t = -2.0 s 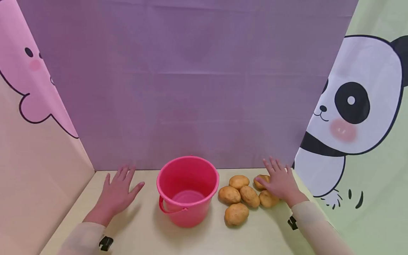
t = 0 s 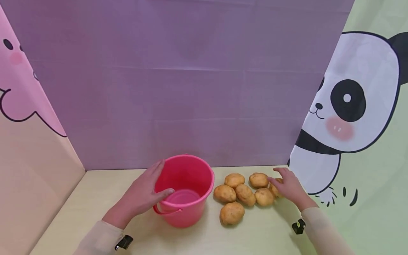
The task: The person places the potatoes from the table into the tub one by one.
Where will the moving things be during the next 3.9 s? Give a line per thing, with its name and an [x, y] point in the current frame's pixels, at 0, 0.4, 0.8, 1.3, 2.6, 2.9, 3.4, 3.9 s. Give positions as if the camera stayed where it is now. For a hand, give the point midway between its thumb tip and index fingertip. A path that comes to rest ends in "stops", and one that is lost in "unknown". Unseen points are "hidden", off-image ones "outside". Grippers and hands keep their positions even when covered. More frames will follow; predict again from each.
yellow-brown potato: [275, 188] [275, 188] [277, 187] [276, 185] [255, 168] [245, 164] [231, 158] [215, 157]
right hand: [263, 173] [268, 175] [268, 177] [266, 179] [244, 163] [234, 160] [220, 155] [204, 154]

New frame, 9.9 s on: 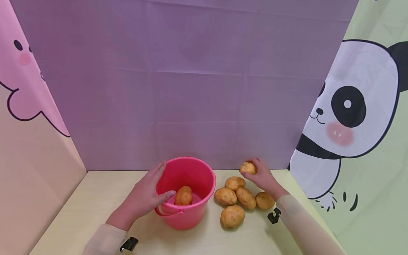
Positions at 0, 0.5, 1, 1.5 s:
yellow-brown potato: [249, 169] [234, 164] [225, 164] [214, 167]
right hand: [236, 167] [222, 162] [212, 162] [202, 166]

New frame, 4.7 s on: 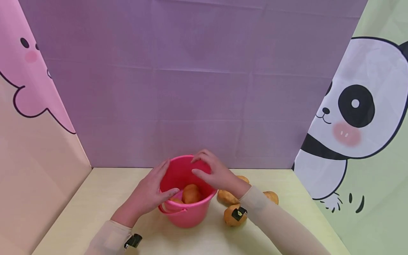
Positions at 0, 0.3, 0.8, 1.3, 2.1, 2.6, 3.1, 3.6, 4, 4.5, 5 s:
yellow-brown potato: [271, 198] [271, 198] [271, 198] [271, 198] [271, 198] [271, 198] [267, 199] [267, 199] [268, 195] [263, 187] [251, 176]
right hand: [187, 167] [202, 164] [228, 169] [245, 177] [255, 189] [256, 192] [254, 195] [254, 196] [255, 191] [250, 184] [238, 175]

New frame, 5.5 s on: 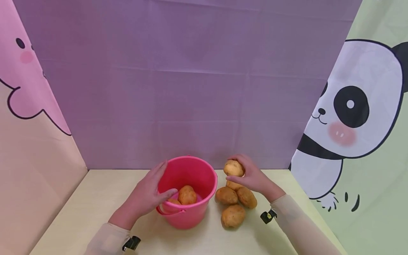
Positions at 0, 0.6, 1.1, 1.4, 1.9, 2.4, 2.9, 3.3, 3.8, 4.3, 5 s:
yellow-brown potato: [234, 169] [213, 165] [196, 168] [187, 168] [179, 173] [178, 175] [188, 182] stops
right hand: [221, 168] [201, 167] [183, 170] [175, 171] [168, 175] [167, 175] [171, 169] [187, 160] [217, 175] [220, 201] [220, 211]

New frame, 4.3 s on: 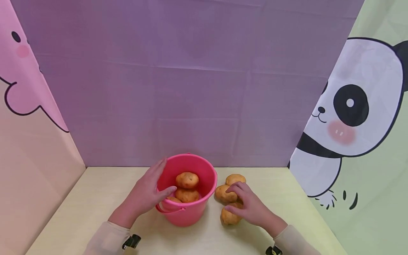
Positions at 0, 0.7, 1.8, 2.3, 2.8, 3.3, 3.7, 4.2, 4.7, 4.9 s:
large yellow-brown potato: [231, 214] [231, 214] [231, 211] [230, 192] [227, 180] [213, 173] [203, 173] [196, 177] [193, 180] [194, 181]
right hand: [219, 199] [219, 209] [219, 207] [217, 189] [213, 177] [201, 173] [191, 173] [184, 177] [182, 180] [181, 180]

